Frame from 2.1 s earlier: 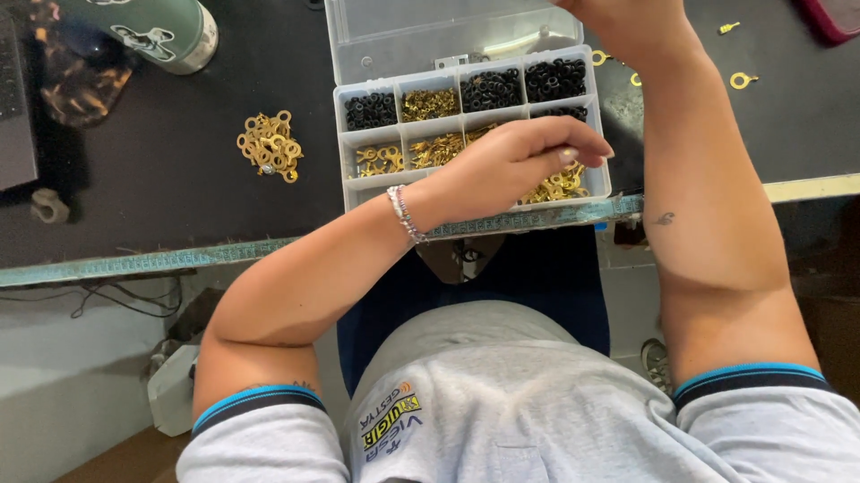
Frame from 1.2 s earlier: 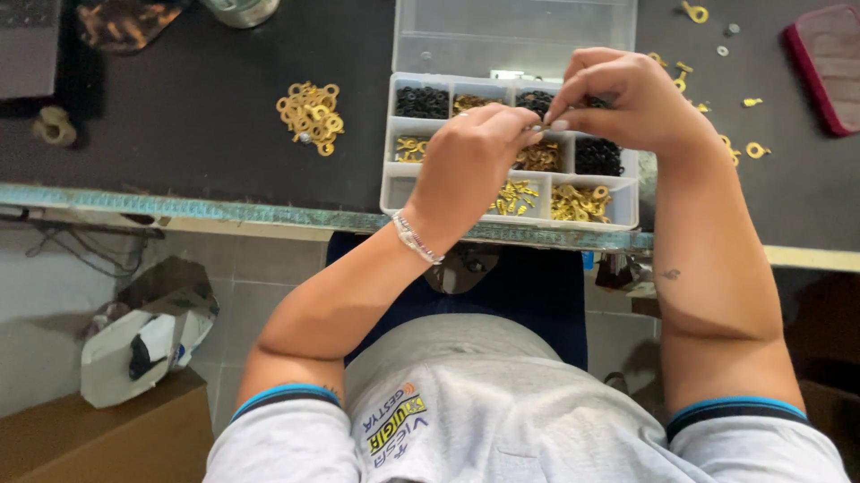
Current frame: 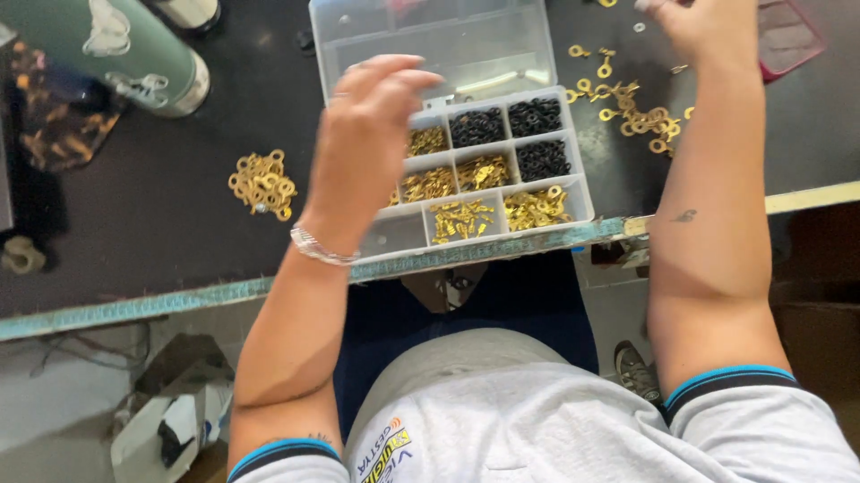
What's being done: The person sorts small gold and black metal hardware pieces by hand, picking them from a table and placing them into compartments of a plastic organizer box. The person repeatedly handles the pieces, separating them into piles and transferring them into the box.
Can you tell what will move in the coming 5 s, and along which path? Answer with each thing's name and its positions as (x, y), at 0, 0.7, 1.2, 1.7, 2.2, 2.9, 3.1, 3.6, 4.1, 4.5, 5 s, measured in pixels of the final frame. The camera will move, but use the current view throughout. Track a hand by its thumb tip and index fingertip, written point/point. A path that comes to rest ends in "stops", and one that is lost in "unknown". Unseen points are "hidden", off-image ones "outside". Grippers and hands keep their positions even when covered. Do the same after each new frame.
single gold ring terminal: hidden hidden hidden hidden hidden hidden hidden (641, 79) (686, 119) stops
small silver metal piece: hidden hidden hidden hidden hidden (369, 98) (371, 98) (369, 101) (364, 105) (349, 103) hidden
left hand: (401, 104)/(432, 82) (365, 89)/(368, 60) (362, 90)/(366, 66) (363, 91)/(369, 69) (370, 92)/(376, 67) (375, 98)/(384, 83) (376, 98)/(384, 84) (376, 100)/(384, 86) (373, 102)/(381, 87) (360, 98)/(367, 82) (375, 124)/(374, 119)
right hand: (637, 4)/(666, 2) (584, 59)/(585, 36) (619, 62)/(613, 58) (557, 74)/(558, 71) (609, 128)/(595, 98) (678, 67)/(671, 65) (650, 85)/(634, 76) (659, 85)/(653, 80) (549, 205)/(551, 187) (494, 215)/(473, 204) (683, 171)/(681, 159)

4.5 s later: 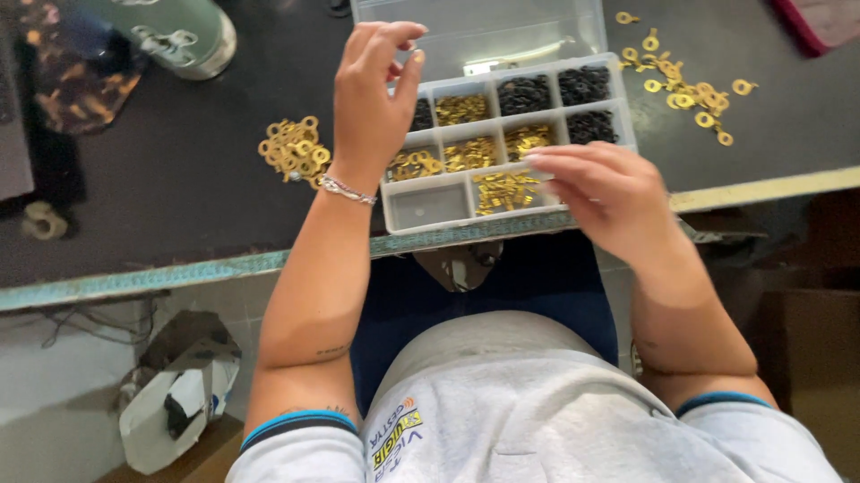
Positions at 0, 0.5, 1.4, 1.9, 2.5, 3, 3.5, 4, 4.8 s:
loose pile of gold ring terminals: (679, 87) (679, 87) (679, 87) (679, 87) (679, 87) (663, 66) (705, 98) (719, 96) (719, 96)
left hand: (413, 52)/(423, 33) (429, 80)/(428, 75) (388, 174)/(408, 187) (466, 98)/(473, 84) (470, 66)/(483, 44) (458, 58)/(472, 38) stops
right hand: (553, 179)/(534, 167) (736, 142)/(735, 129) (735, 143)/(731, 130) (743, 126)/(757, 104) (698, 123)/(750, 84) (632, 79)/(676, 16) (648, 47)/(661, 9) (730, 124)/(784, 78) (713, 122)/(739, 87)

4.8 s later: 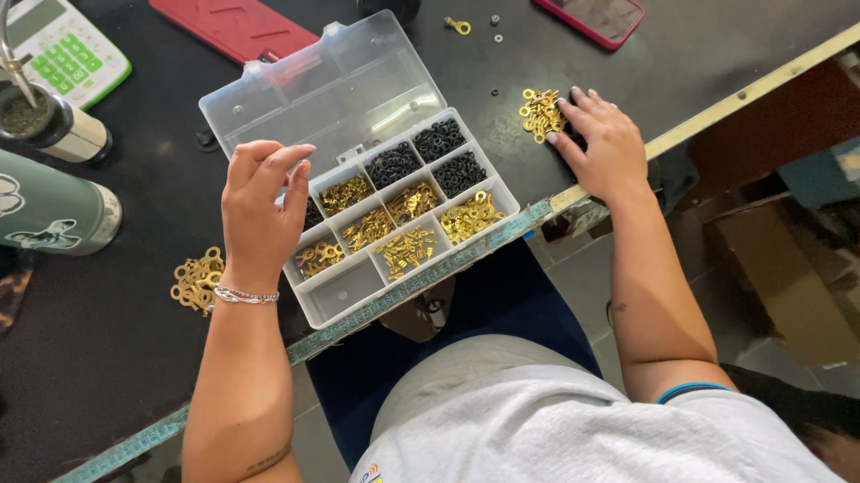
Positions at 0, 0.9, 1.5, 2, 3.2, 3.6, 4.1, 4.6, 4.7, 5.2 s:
left hand: (302, 163)/(309, 148) (307, 168)/(315, 150) (309, 168)/(319, 152) (304, 161)/(307, 142) (279, 151)/(276, 138) (281, 153)/(279, 140) (279, 152)/(281, 140) (279, 154)/(282, 141) stops
right hand: (551, 132)/(560, 97) (551, 134)/(555, 104) (560, 130)/(562, 107) (556, 135)/(556, 109) (558, 140)/(560, 118) (549, 142)/(551, 113) (557, 124)/(557, 120) (561, 119)/(559, 114) (556, 123)/(556, 109) (544, 119)/(547, 112)

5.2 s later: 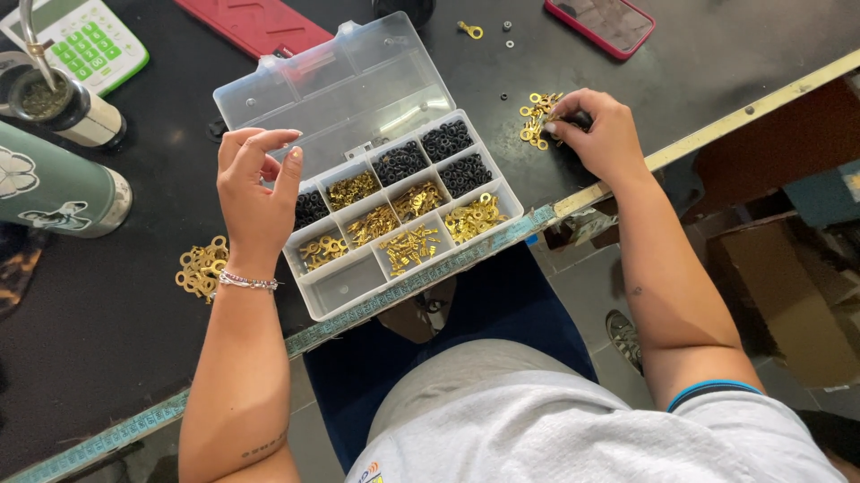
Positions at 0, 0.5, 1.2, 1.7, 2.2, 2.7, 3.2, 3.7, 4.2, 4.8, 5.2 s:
few gold ring terminals: (552, 122) (579, 103) (526, 194) (451, 244) (319, 302) (263, 305) (224, 286) (192, 271) hidden hidden hidden
left hand: (295, 149)/(298, 138) (292, 149)/(295, 140) (456, 251)/(452, 204) (415, 225)/(451, 194) (294, 276)/(300, 242) (225, 286)/(252, 254) (419, 321)/(418, 321) (197, 270)/(192, 292) (308, 218)/(304, 249) (463, 191)/(424, 204) (466, 209)/(426, 207)
right hand: (551, 126)/(555, 119) (572, 108)/(573, 98) (520, 196)/(521, 174) (467, 225)/(455, 201) (544, 170)/(545, 169) (507, 198)/(510, 190) (430, 308)/(425, 294) (491, 250)/(486, 242) (533, 209)/(534, 203) (540, 186)/(531, 178) (565, 165)/(580, 137)

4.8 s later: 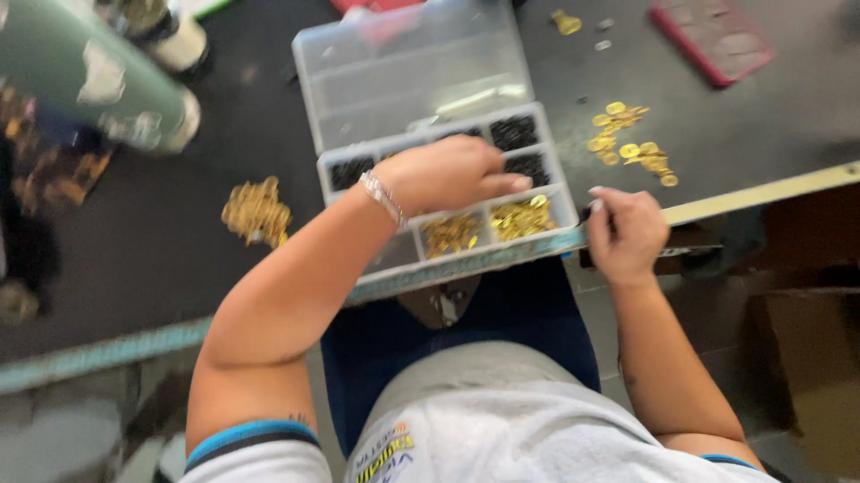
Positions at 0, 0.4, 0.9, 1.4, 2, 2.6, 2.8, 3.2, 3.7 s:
small bunch of gold ring terminals: hidden (653, 158) (640, 159) (635, 159) (628, 158) (627, 144) (634, 144) (624, 182) (495, 261)
left hand: (525, 192)/(480, 196) (521, 210)/(479, 198) (510, 218)/(475, 201) (501, 208)/(485, 198) (496, 206)/(476, 193) (494, 210)/(490, 190) (504, 214)/(500, 193) (522, 209)/(582, 212) (446, 216)/(514, 201)
right hand: (600, 204)/(593, 193) (632, 189)/(657, 162) (647, 171)/(654, 156) (651, 168)/(641, 156) (616, 178)/(632, 139) (624, 143)/(631, 137) (633, 136)/(637, 132) (622, 158)/(618, 161) (504, 266)/(499, 245)

